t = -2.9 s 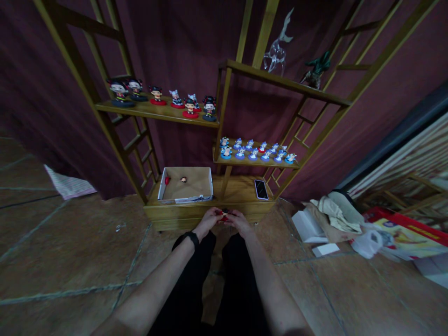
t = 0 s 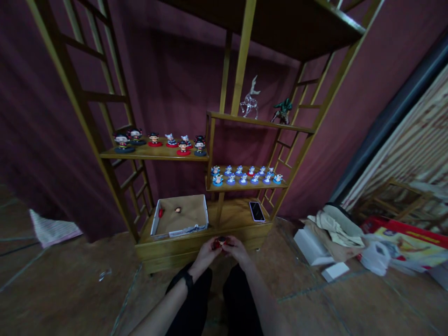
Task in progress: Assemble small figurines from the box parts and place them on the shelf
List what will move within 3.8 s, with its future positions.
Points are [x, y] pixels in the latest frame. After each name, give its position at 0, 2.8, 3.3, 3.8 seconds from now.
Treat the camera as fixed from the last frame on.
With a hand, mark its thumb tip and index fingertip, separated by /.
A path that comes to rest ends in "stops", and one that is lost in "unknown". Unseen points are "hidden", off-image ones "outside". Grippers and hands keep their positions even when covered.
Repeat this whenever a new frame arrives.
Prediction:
small doll figurine on red base: [220, 243] [162, 149] stops
left hand: [224, 248]/[224, 240] [171, 153]/[162, 151] unknown

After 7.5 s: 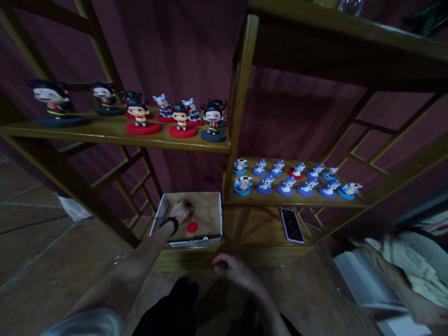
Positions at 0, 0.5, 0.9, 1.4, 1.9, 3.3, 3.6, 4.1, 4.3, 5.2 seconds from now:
small black-haired doll figurine: [194, 214] [202, 221] [217, 242] [223, 243] [224, 240] [238, 286] [239, 286] [239, 282] [238, 281] [233, 282]
round red figurine base: [193, 227] [193, 227] [193, 227] [193, 227] hidden [225, 302] [227, 302] [228, 306] [227, 308] [231, 311]
left hand: [194, 202]/[192, 200] [200, 224]/[202, 219] [218, 250]/[217, 242] unknown
right hand: [217, 272]/[212, 265] [221, 250]/[218, 247] [225, 242]/[221, 240] [222, 247]/[224, 241] [223, 244]/[226, 238] [235, 302]/[239, 288] [237, 302]/[239, 288] [237, 300]/[237, 283] [237, 299]/[236, 282] [232, 301]/[231, 293]

